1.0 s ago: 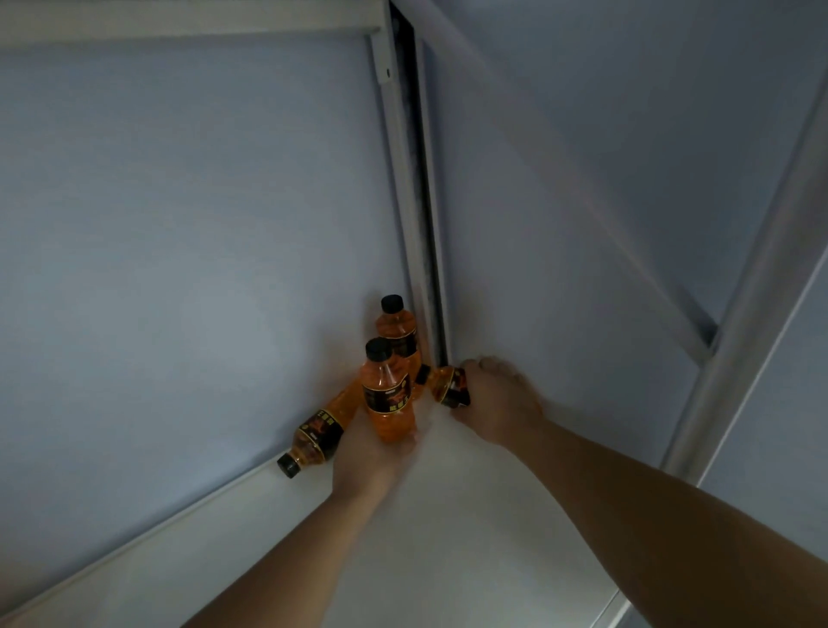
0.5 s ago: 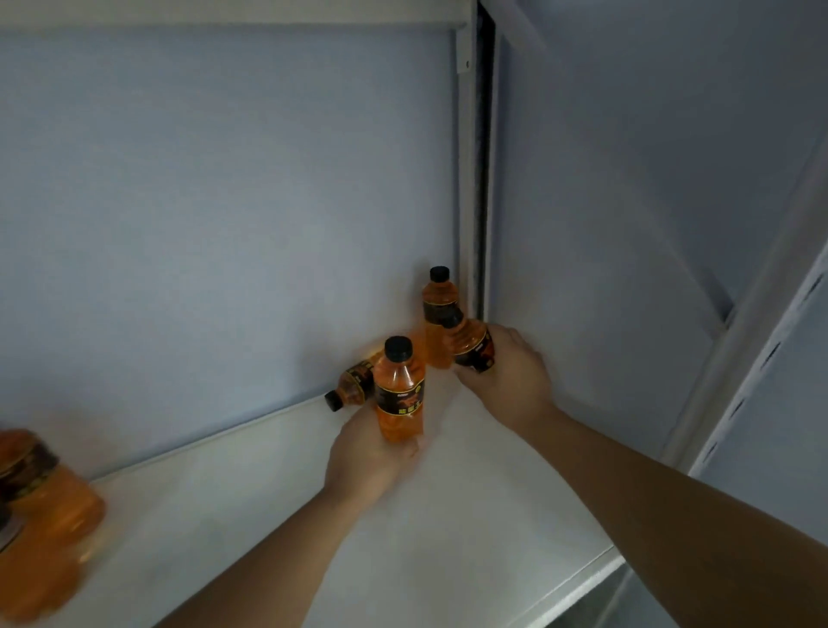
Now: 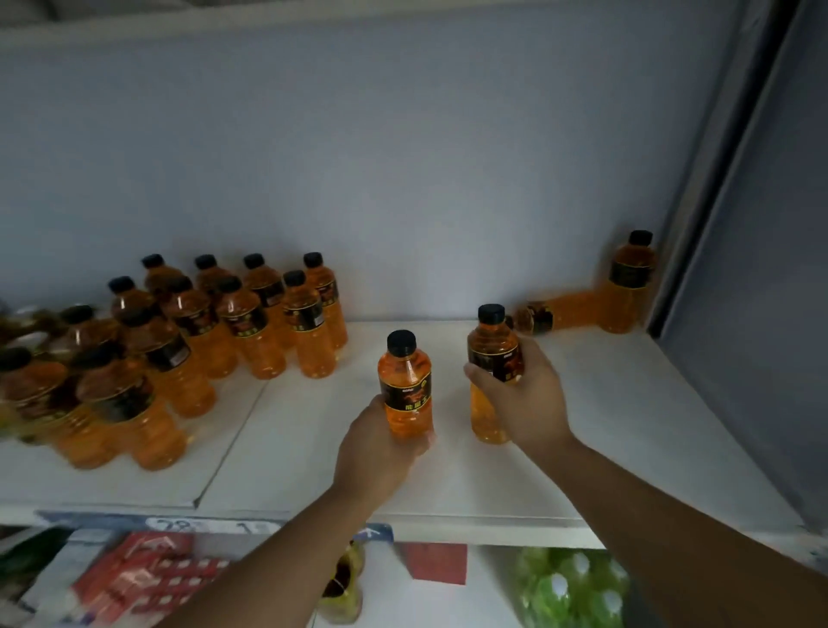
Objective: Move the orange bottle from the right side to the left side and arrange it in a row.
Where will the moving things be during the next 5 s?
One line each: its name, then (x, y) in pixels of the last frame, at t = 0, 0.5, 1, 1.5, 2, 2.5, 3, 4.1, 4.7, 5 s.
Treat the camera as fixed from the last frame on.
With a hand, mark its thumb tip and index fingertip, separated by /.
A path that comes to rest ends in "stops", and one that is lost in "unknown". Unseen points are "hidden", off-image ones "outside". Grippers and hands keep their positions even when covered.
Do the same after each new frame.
orange drink bottle with black cap: (406, 386) (240, 381) (226, 357) stops
orange drink bottle with black cap: (493, 373) (315, 369) (282, 354) (291, 355) stops
orange drink bottle with black cap: (554, 312) (554, 312) (554, 312) (554, 312) (554, 312) (554, 312) (554, 312) (557, 307) (521, 302) (509, 323)
orange drink bottle with black cap: (627, 282) (627, 282) (627, 282) (627, 282) (627, 282) (627, 282) (627, 282) (628, 282) (618, 305) (600, 333)
left hand: (436, 432)/(414, 406) (282, 420)/(261, 402) (261, 391)/(240, 369) (264, 391)/(244, 367) (256, 426)/(241, 407) (336, 439)/(327, 422) (494, 417)/(479, 404) (551, 325)/(526, 314) (513, 300)/(503, 292) (514, 316)/(505, 300)
right hand: (469, 364)/(491, 341) (298, 369)/(323, 342) (271, 356)/(293, 333) (279, 375)/(307, 339) (281, 409)/(334, 376) (397, 433)/(432, 399) (597, 446)/(624, 424) (602, 309)/(633, 290) (595, 327)/(615, 313) (571, 356)/(593, 341)

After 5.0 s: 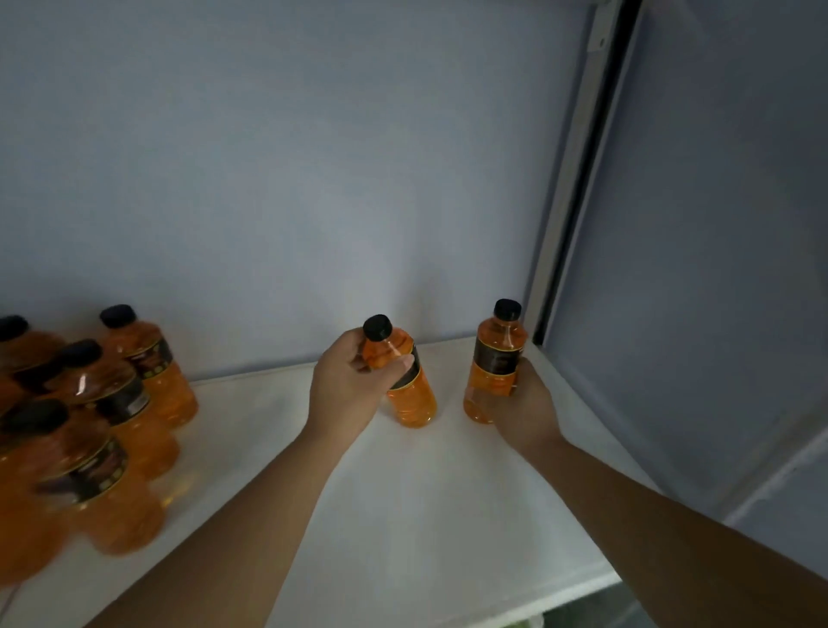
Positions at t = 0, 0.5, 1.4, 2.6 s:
orange drink bottle with black cap: (401, 372) (218, 553) outside outside
orange drink bottle with black cap: (495, 361) (370, 483) (51, 575) (42, 578)
left hand: (406, 362)/(393, 342) (238, 514)/(220, 467) outside outside
right hand: (471, 391)/(490, 371) (341, 533)/(366, 484) outside/(80, 558) outside/(85, 558)

